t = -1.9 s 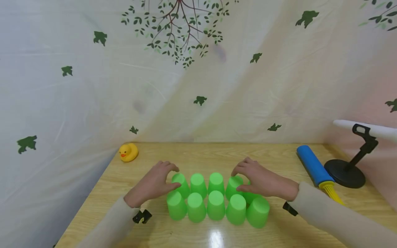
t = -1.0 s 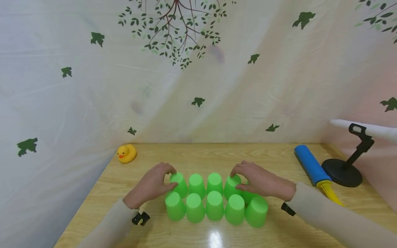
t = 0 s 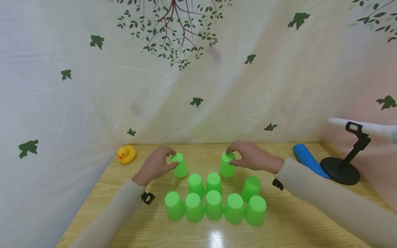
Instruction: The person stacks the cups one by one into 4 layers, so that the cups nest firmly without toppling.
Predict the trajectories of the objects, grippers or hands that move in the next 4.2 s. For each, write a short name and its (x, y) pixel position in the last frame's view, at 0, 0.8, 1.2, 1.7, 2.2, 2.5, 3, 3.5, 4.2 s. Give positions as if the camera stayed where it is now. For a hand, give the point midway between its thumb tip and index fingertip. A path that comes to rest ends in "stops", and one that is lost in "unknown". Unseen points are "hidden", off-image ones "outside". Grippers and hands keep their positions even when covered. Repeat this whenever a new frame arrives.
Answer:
green plastic cup: (179, 165) (186, 153) (185, 152) (184, 150) stops
green plastic cup: (227, 165) (215, 153) (204, 150) (201, 149) (198, 148) stops
left hand: (178, 160) (184, 148) (184, 146) (184, 144) (184, 144) (184, 143) (184, 152) (194, 175) (196, 181)
right hand: (228, 160) (213, 147) (203, 145) (201, 143) (198, 143) (199, 141) (204, 135) (211, 162) (216, 181)

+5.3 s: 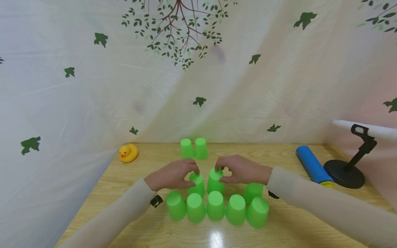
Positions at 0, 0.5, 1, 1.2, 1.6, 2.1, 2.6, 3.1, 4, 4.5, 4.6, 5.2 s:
green plastic cup: (197, 183) (198, 165) (204, 155) (206, 153) (213, 153) (214, 153) (215, 152) (216, 149) stops
green plastic cup: (215, 180) (221, 166) (229, 155) (229, 153) (231, 153) (232, 154) (231, 152) (231, 148) stops
left hand: (197, 181) (198, 160) (207, 150) (208, 148) (216, 147) (217, 147) (217, 146) (218, 143) (210, 138) (187, 139) (184, 142) (174, 174)
right hand: (219, 178) (225, 161) (232, 151) (233, 149) (234, 148) (233, 150) (233, 147) (232, 143) (234, 142) (245, 144) (249, 146) (253, 171)

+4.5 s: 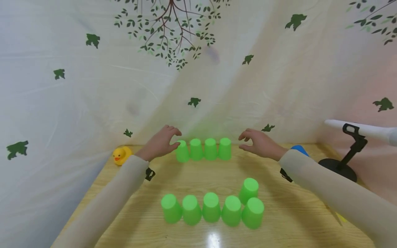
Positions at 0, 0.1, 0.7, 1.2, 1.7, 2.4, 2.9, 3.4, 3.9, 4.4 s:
green plastic cup: (249, 189) (249, 189) (249, 189) (249, 189) (248, 189) (248, 189) (247, 185) (243, 169) (234, 154) (223, 137)
green plastic cup: (171, 208) (171, 208) (171, 208) (171, 208) (171, 207) (172, 207) (171, 195) (174, 172) (180, 153) (183, 140)
left hand: (181, 140) (178, 143) (168, 176) (167, 197) (168, 201) (169, 202) (168, 190) (171, 168) (178, 149) (183, 135)
right hand: (240, 145) (243, 146) (247, 171) (249, 184) (251, 186) (251, 187) (250, 182) (246, 167) (237, 151) (224, 134)

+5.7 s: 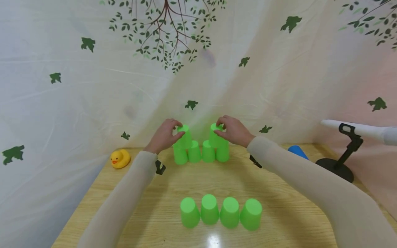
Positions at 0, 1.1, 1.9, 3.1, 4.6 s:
left hand: (184, 130) (182, 130) (168, 137) (183, 196) (188, 206)
right hand: (216, 130) (217, 129) (223, 131) (229, 196) (233, 210)

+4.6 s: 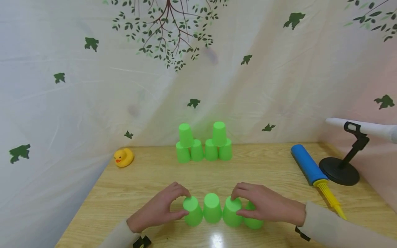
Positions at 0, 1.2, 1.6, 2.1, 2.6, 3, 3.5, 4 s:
green plastic cup: (193, 211) (191, 172) (198, 153) (201, 139) (202, 134) stops
green plastic cup: (233, 211) (234, 195) (236, 178) (235, 174) (236, 173) (237, 173) (237, 172) (237, 158)
left hand: (190, 205) (188, 168) (194, 147) (199, 133) (201, 127) stops
right hand: (235, 208) (238, 191) (239, 175) (238, 171) (240, 171) (241, 170) (242, 168) (242, 155)

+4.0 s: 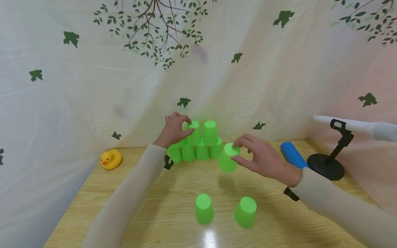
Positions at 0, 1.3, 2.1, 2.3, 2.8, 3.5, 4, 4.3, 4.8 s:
green plastic cup: (229, 158) (224, 139) (207, 121) (204, 115) (199, 114) stops
left hand: (193, 127) (184, 128) (187, 168) (193, 179) (194, 188) (196, 191) (197, 192) (200, 196) (203, 199)
right hand: (234, 155) (229, 135) (210, 116) (205, 110) (200, 108) (201, 107) (202, 107) (202, 107) (206, 108)

